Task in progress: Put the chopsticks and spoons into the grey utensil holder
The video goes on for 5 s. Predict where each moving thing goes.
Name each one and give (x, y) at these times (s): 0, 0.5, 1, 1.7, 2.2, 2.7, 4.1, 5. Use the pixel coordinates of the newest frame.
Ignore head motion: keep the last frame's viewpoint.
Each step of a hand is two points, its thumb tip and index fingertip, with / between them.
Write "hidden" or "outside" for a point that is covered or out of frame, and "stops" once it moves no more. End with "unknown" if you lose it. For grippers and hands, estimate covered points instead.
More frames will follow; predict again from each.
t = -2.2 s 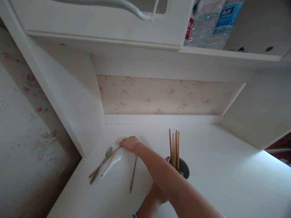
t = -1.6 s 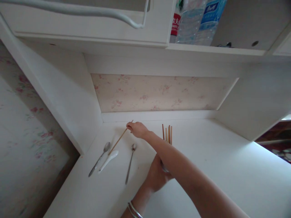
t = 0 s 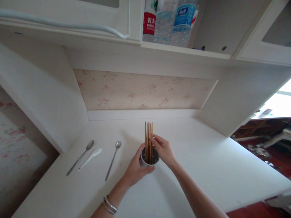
slim long-handled metal spoon: (113, 160) (113, 160) (113, 160) (114, 156) (124, 145) (144, 140) (143, 144) (142, 144)
large metal spoon: (80, 157) (80, 157) (80, 157) (80, 157) (80, 157) (80, 157) (80, 157) (76, 162)
left hand: (155, 168)/(146, 143) (155, 168)/(146, 143) (158, 171)/(152, 147) (117, 153)/(115, 155) (129, 139)/(127, 141) (148, 137)/(145, 139) (157, 169)/(150, 148) (154, 170)/(149, 148)
right hand: (152, 139)/(149, 135) (153, 166)/(151, 145) (151, 167)/(151, 148) (150, 169)/(151, 148) (150, 170)/(152, 148) (150, 169)/(151, 148) (166, 159)/(172, 150) (75, 159)/(79, 155)

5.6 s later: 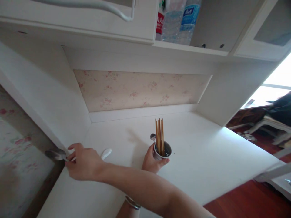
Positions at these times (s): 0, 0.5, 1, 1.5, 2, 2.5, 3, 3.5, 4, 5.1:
grey perforated utensil holder: (163, 151) (163, 150) (164, 152) (165, 152) (167, 153) (167, 152) (168, 153) (171, 152) (170, 154) (165, 155)
large metal spoon: (61, 156) (170, 131) (171, 138) (169, 143) (170, 142) (171, 142) (172, 142) (173, 141) (172, 141) (171, 143)
white ceramic soup spoon: (105, 154) (105, 154) (105, 154) (105, 154) (105, 154) (107, 155) (157, 131) (165, 142) (166, 149) (165, 151)
bunch of wooden chopsticks: (160, 136) (163, 135) (164, 137) (165, 135) (166, 135) (167, 135) (168, 136) (168, 128) (167, 131) (165, 132)
right hand: (67, 167)/(71, 148) (174, 129)/(173, 127) (170, 139)/(170, 137) (170, 151)/(168, 139) (165, 158)/(163, 144) (165, 158)/(163, 143) (165, 159)/(164, 144) (166, 158)/(165, 142) (164, 159)/(164, 144) (162, 161)/(163, 148)

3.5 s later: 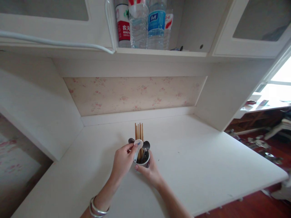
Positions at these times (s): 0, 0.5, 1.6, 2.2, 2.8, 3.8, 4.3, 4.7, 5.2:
grey perforated utensil holder: (143, 159) (143, 161) (141, 161) (163, 138) hidden (176, 136) stops
slim long-handled metal spoon: (131, 142) (132, 143) (131, 144) (158, 122) hidden (175, 121) stops
large metal spoon: (146, 147) (146, 147) (146, 150) (166, 127) hidden (180, 124) stops
white ceramic soup spoon: (137, 148) (139, 155) (139, 157) (160, 132) hidden (176, 129) stops
bunch of wooden chopsticks: (140, 134) (140, 137) (140, 137) (165, 119) hidden (182, 120) stops
left hand: (137, 144)/(138, 147) (138, 151)/(138, 150) (129, 155)/(126, 164) (130, 156)/(127, 164) (131, 156)/(127, 164) (130, 156)/(128, 164) (128, 157)/(131, 161) stops
right hand: (136, 166)/(141, 148) (136, 166)/(140, 150) (135, 168)/(140, 154) (159, 138)/(165, 130) unknown

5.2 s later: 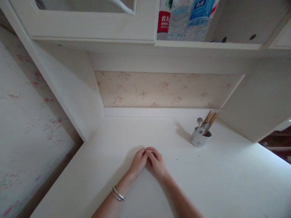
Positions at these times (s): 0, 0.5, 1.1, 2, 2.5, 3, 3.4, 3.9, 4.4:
right hand: (147, 150)/(145, 150) (147, 151)/(144, 150) (147, 151)/(144, 151) (148, 151)/(144, 151) (148, 151)/(145, 152) (148, 151)/(145, 152) (165, 144)/(163, 143) (202, 138)/(214, 139) (193, 133)/(204, 131)

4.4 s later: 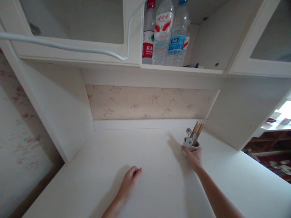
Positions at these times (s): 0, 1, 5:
grey perforated utensil holder: (190, 148) (140, 195) (152, 201)
slim long-handled metal spoon: (189, 133) (120, 164) hidden
large metal spoon: (195, 137) hidden (91, 159)
white ceramic soup spoon: (189, 142) (129, 168) hidden
bunch of wooden chopsticks: (197, 133) (123, 165) (99, 156)
left hand: (142, 169)/(138, 178) (125, 158)/(132, 158) unknown
right hand: (183, 146)/(193, 143) (144, 174)/(131, 192) (156, 191)/(147, 197)

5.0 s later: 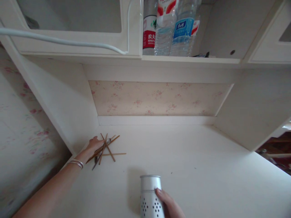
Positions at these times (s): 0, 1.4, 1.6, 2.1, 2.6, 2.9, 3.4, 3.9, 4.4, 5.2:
grey perforated utensil holder: (151, 197) (130, 129) stops
right hand: (156, 187)/(146, 192) (125, 134)/(135, 125) (129, 139)/(140, 130) (140, 178)/(140, 185) (141, 183)/(141, 188) (141, 184)/(140, 188) (142, 184)/(140, 189) (141, 184)/(140, 189) (140, 183)/(140, 189) (138, 182)/(139, 189)

